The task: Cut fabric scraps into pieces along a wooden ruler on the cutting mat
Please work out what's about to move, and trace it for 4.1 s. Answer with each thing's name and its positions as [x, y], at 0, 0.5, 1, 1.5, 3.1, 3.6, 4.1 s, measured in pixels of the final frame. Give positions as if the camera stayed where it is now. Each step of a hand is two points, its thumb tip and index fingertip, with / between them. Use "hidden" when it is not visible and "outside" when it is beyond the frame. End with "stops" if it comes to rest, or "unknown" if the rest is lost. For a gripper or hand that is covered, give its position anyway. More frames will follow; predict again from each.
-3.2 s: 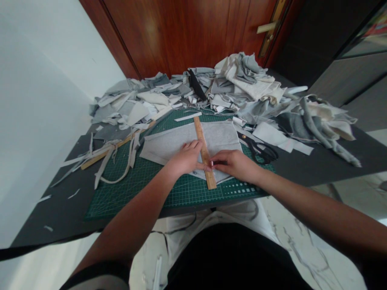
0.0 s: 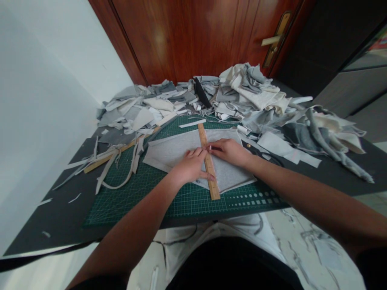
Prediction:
short wooden ruler: [208, 160] [208, 161] [208, 160] [208, 160] [190, 158] stops
pink tailor's chalk: [210, 148] [206, 136] [203, 124] [228, 114] [350, 173] stops
black scissors: [261, 154] [261, 154] [261, 154] [261, 154] [267, 158] [269, 158] hidden
tapered light gray fabric piece: [191, 147] [191, 147] [190, 146] [191, 146] [202, 158] stops
left hand: [215, 180]/[209, 151] [215, 179]/[209, 154] [215, 181]/[209, 154] [214, 179]/[211, 155] [194, 183]/[195, 176] [202, 189]/[203, 187] [205, 189]/[206, 188]
right hand: [210, 152]/[205, 151] [206, 138]/[205, 139] [204, 127]/[202, 128] [228, 117]/[228, 112] [265, 162]/[268, 157] [267, 163]/[270, 162] unknown

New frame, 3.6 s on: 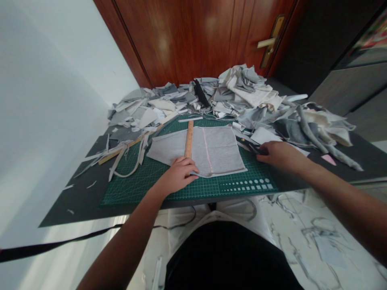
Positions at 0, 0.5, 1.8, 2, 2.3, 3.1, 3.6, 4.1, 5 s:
black scissors: [256, 149] hidden [215, 217] [215, 217] [214, 216] [210, 218] [209, 218] [209, 218] [211, 211]

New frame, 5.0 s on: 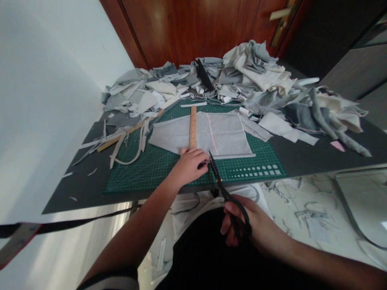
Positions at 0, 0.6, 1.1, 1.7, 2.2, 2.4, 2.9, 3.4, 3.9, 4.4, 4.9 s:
black scissors: [226, 194] [222, 196] [223, 192] [218, 185] [217, 182] [216, 180] [214, 178] [212, 174] [211, 169] [211, 165] [211, 162]
right hand: [222, 200]/[222, 210] [216, 202]/[220, 210] [220, 199]/[222, 209] [215, 192]/[216, 200] [213, 189]/[217, 199] [213, 186]/[217, 196] [210, 183]/[214, 194] [207, 179]/[211, 191] [207, 174]/[209, 187] [207, 169]/[210, 181] [207, 164]/[210, 176]

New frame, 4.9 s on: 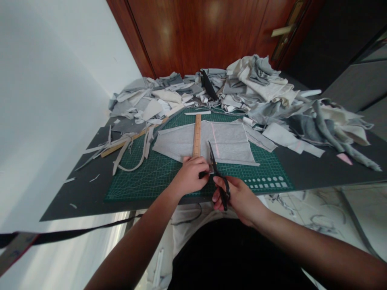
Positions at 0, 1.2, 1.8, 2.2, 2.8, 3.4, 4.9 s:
black scissors: [216, 172] [218, 161] [217, 156] [217, 151] [216, 147] [214, 140] [215, 132]
tapered light gray fabric piece: [204, 143] [204, 142] [203, 142] [203, 142] [203, 142] [190, 142] [187, 142]
right hand: [212, 175]/[215, 187] [211, 165]/[214, 176] [210, 160]/[212, 172] [210, 155]/[212, 169] [206, 149]/[213, 164] [207, 144]/[212, 156] [206, 136]/[213, 142]

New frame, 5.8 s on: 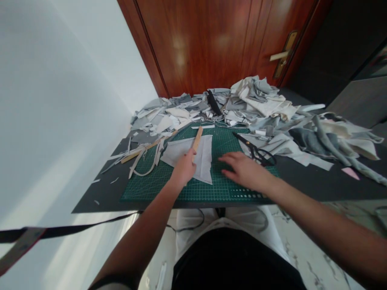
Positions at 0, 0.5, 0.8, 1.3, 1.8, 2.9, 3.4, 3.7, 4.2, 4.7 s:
short wooden ruler: [195, 145] [168, 151] [153, 154] stops
tapered light gray fabric piece: [197, 160] [201, 162] [209, 160] [209, 139] [218, 160] [209, 147] [204, 146] [208, 185] [216, 176] [213, 168]
right hand: [226, 170]/[222, 160] [232, 180]/[231, 181] [232, 177]/[232, 179] [257, 109]/[262, 106] [211, 151]/[214, 145] [251, 110]/[254, 111] [258, 92]/[253, 102] [224, 162]/[223, 163] [240, 167]/[238, 163] [245, 158]/[250, 154]

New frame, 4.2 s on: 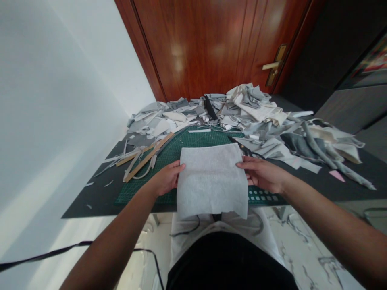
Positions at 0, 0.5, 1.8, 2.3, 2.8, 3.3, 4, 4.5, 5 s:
tapered light gray fabric piece: [212, 180] [209, 172] [213, 165] [207, 166] [205, 168] [203, 171] [202, 166] [206, 166] [206, 167]
left hand: [188, 168]/[190, 166] [179, 161]/[174, 159] [197, 157]/[190, 149] [177, 160]/[177, 165] [175, 156]/[174, 166] [172, 160]/[171, 161] [168, 174]/[168, 161] [168, 153]/[168, 153] [164, 153]/[165, 157]
right hand: [234, 170]/[233, 166] [239, 161]/[244, 158] [238, 152]/[234, 156] [235, 153]/[236, 159] [233, 153]/[234, 162] [234, 157]/[234, 155] [236, 171]/[234, 162] [239, 160]/[239, 157] [247, 152]/[245, 157]

